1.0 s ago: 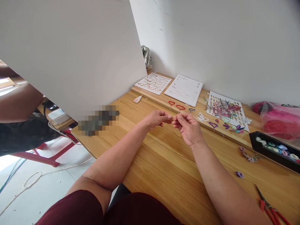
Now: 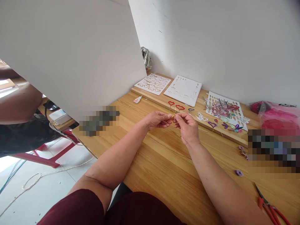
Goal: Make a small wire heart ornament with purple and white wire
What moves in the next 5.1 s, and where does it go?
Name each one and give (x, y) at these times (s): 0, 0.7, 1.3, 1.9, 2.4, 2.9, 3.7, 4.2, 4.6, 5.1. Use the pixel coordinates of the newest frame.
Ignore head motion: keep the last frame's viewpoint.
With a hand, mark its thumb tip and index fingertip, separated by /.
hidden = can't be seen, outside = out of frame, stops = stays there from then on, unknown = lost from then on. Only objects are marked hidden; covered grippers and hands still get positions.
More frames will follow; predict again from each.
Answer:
long thin copper wire: (173, 119) (174, 118) (173, 119) (180, 117) (191, 119) (207, 156) (215, 169) (217, 170) (217, 171) (213, 169)
thin gold wire strand: hidden hidden hidden (173, 121) (168, 116) (156, 109) (157, 115) (146, 122) (146, 121) (148, 116)
left hand: (174, 115)/(173, 120) (174, 114)/(175, 119) (177, 119)/(171, 124) (176, 120)/(172, 124) (171, 113)/(167, 117) (157, 103)/(159, 106) (154, 116)/(156, 116) (142, 125)/(143, 125) (139, 129)/(138, 131) (142, 117)/(142, 118)
right hand: (175, 115)/(176, 116) (177, 114)/(178, 115) (175, 115)/(175, 117) (185, 112)/(187, 112) (197, 115)/(200, 116) (214, 160)/(214, 161) (228, 176)/(223, 175) (235, 181)/(230, 177) (235, 182)/(229, 178) (230, 180)/(225, 176)

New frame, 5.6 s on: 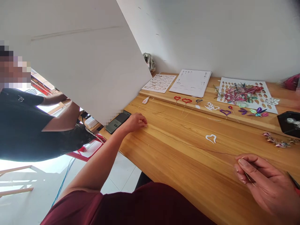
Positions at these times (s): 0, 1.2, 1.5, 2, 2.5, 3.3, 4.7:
thin gold wire strand: (151, 122) (172, 115) (178, 120) (170, 120) (183, 122) (164, 112) (177, 114)
left hand: (146, 125)/(146, 124) (172, 114)/(170, 114) (177, 118)/(175, 119) (167, 120)/(166, 121) (182, 123)/(181, 123) (163, 110)/(160, 109) (190, 123)/(190, 122)

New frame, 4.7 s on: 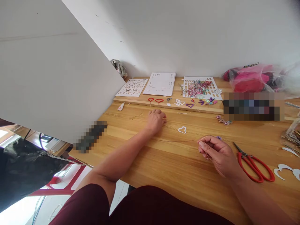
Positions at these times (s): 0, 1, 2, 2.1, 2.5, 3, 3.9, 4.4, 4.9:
long thin copper wire: (189, 141) (190, 141) (196, 140) (198, 141) (202, 141) (201, 140) (196, 142) (186, 145) (181, 143)
thin gold wire strand: (151, 115) (140, 116) (136, 115) stops
left hand: (165, 121)/(165, 119) (134, 116)/(135, 117) (176, 121)/(175, 118) (195, 128)/(192, 125) (211, 145)/(202, 143) (201, 143)/(192, 143) (195, 143)/(191, 145) (174, 144)/(171, 147) (160, 144)/(158, 146)
right hand: (199, 142)/(199, 145) (199, 143)/(198, 145) (207, 138)/(207, 139) (207, 139)/(206, 138) (204, 139)/(205, 140) (206, 137)/(206, 139) (200, 141)/(201, 146) (199, 144)/(201, 149) (201, 143)/(202, 148)

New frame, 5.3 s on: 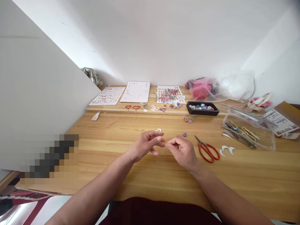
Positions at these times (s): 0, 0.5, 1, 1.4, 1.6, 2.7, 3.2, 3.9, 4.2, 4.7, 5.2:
white heart-shaped frame: (159, 131) (159, 131) (159, 131) (159, 131) (159, 131) (158, 133) (159, 133) (154, 136) (145, 139) (124, 172) (123, 181)
long thin copper wire: (165, 144) (164, 144) (162, 146) (161, 140) (146, 139) (148, 132) (149, 132) (148, 131) (146, 128) (131, 128) (134, 173)
left hand: (164, 138)/(165, 135) (166, 145)/(163, 146) (162, 147)/(161, 149) (154, 131)/(151, 133) (141, 120)/(140, 123) (149, 127)/(148, 129) (150, 128)/(149, 130) (149, 128)/(148, 130) (145, 125)/(145, 126) (130, 123)/(131, 125) (116, 185)/(121, 183)
right hand: (167, 144)/(167, 147) (166, 143)/(166, 145) (164, 145)/(165, 149) (170, 138)/(171, 141) (168, 140)/(168, 140) (160, 130)/(160, 130) (160, 130)/(160, 130) (156, 136)/(155, 137) (147, 143)/(145, 140) (127, 184)/(124, 174) (136, 196)/(135, 173)

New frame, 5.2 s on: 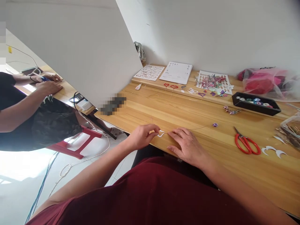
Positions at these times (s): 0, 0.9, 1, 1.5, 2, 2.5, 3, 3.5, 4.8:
white heart-shaped frame: (160, 133) (155, 134) (155, 134) (152, 133) (152, 133) (148, 135) (142, 137) hidden (207, 100)
long thin copper wire: (169, 132) (165, 134) (167, 134) (172, 130) (159, 137) (152, 137) (154, 137) (154, 133) (185, 123)
left hand: (156, 133)/(158, 134) (151, 142)/(156, 142) (149, 142)/(155, 142) (148, 142)/(151, 143) (145, 150)/(148, 151) (143, 139)/(148, 131) (137, 143)/(142, 140) (131, 114)/(133, 112) (202, 94)/(202, 97)
right hand: (168, 146)/(168, 134) (172, 143)/(169, 133) (177, 141)/(174, 132) (189, 128)/(188, 122) (163, 143)/(159, 136) (151, 143)/(149, 131) (166, 141)/(164, 132) (173, 139)/(169, 130) (210, 96)/(207, 100)

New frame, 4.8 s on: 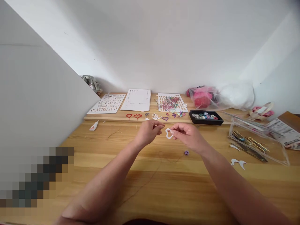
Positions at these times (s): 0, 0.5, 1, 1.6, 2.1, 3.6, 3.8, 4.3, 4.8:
white heart-shaped frame: (169, 133) (161, 130) (159, 133) (166, 128) stops
left hand: (163, 126)/(164, 128) (157, 127)/(160, 131) (157, 131)/(161, 130) (163, 127)/(161, 129) (162, 127)/(161, 127) (164, 123)/(161, 126) stops
right hand: (170, 130)/(170, 133) (162, 128)/(161, 126) (162, 131)/(159, 126) (170, 127)/(168, 128) (166, 129)/(165, 126) (168, 127)/(167, 128) (168, 127)/(166, 127) (170, 127)/(170, 128) (166, 126)/(166, 126)

